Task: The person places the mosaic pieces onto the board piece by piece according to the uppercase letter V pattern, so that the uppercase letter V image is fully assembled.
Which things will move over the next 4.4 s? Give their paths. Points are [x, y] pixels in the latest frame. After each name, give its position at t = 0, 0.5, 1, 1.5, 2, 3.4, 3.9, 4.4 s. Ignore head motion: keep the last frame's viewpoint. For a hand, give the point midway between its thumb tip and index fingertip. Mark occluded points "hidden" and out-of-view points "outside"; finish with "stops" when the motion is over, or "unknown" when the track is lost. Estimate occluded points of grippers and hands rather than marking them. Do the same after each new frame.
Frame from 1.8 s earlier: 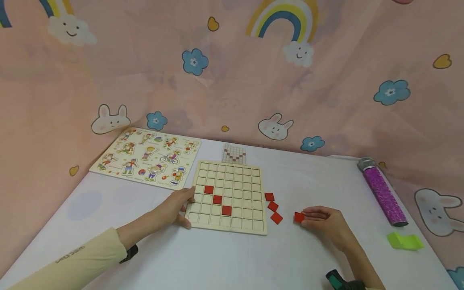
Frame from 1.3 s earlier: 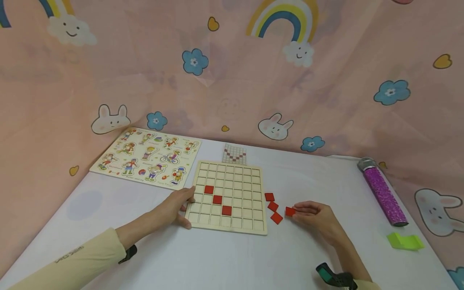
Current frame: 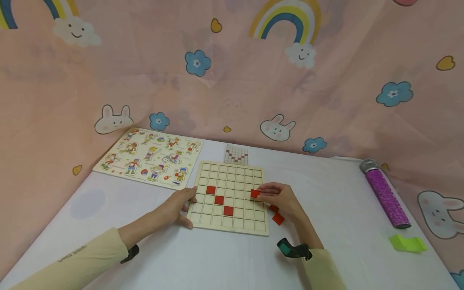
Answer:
red square mosaic tile: [255, 194] [242, 189] [233, 184] [224, 181] [211, 180] [203, 180] stops
left hand: [203, 205] [203, 205] [203, 205] [203, 205] [203, 213] [202, 214] [203, 214] [204, 208]
right hand: [265, 191] [251, 187] [242, 182] [232, 179] [220, 178] [214, 175] [222, 176] [254, 176]

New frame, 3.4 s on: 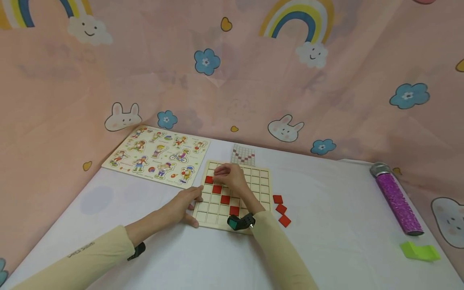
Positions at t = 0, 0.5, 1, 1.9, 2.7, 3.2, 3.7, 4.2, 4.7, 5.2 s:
red square mosaic tile: [285, 221] [285, 221] [285, 221] [285, 221] [286, 225] [286, 224] [289, 222] [291, 218] [287, 213] [277, 210]
right hand: [221, 174] [228, 176] [261, 176] [294, 212] [294, 219] [295, 221] [299, 220] [301, 214] [297, 211] [288, 208]

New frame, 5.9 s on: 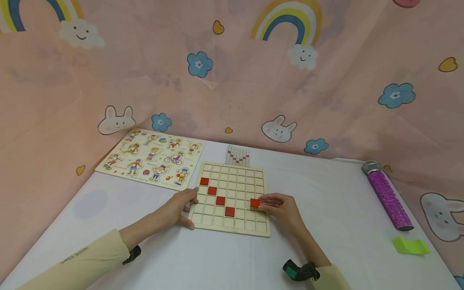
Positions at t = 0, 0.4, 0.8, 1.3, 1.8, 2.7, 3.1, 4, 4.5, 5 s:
red square mosaic tile: [255, 204] [246, 204] [243, 204] stops
right hand: [265, 201] [256, 202] [253, 203] [251, 202] [253, 201] [288, 204] [288, 206] [283, 210] stops

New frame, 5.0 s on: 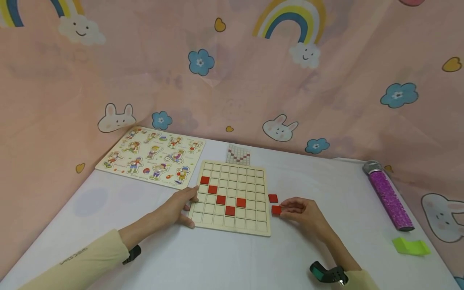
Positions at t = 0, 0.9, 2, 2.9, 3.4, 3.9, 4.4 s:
red square mosaic tile: [276, 211] [268, 201] [255, 195] [252, 195] stops
right hand: [287, 209] [278, 200] [264, 194] [262, 193] [262, 193] [275, 193] [287, 195]

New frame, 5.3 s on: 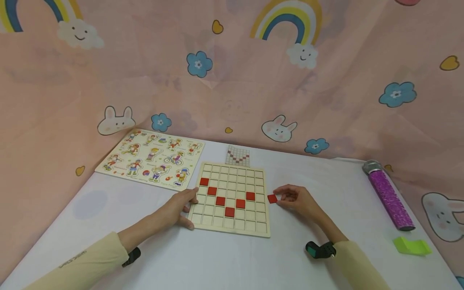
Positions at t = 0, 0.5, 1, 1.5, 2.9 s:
red square mosaic tile: [273, 198] [275, 197] [278, 195] [274, 192] [262, 189]
right hand: [281, 197] [284, 196] [287, 194] [284, 190] [271, 187]

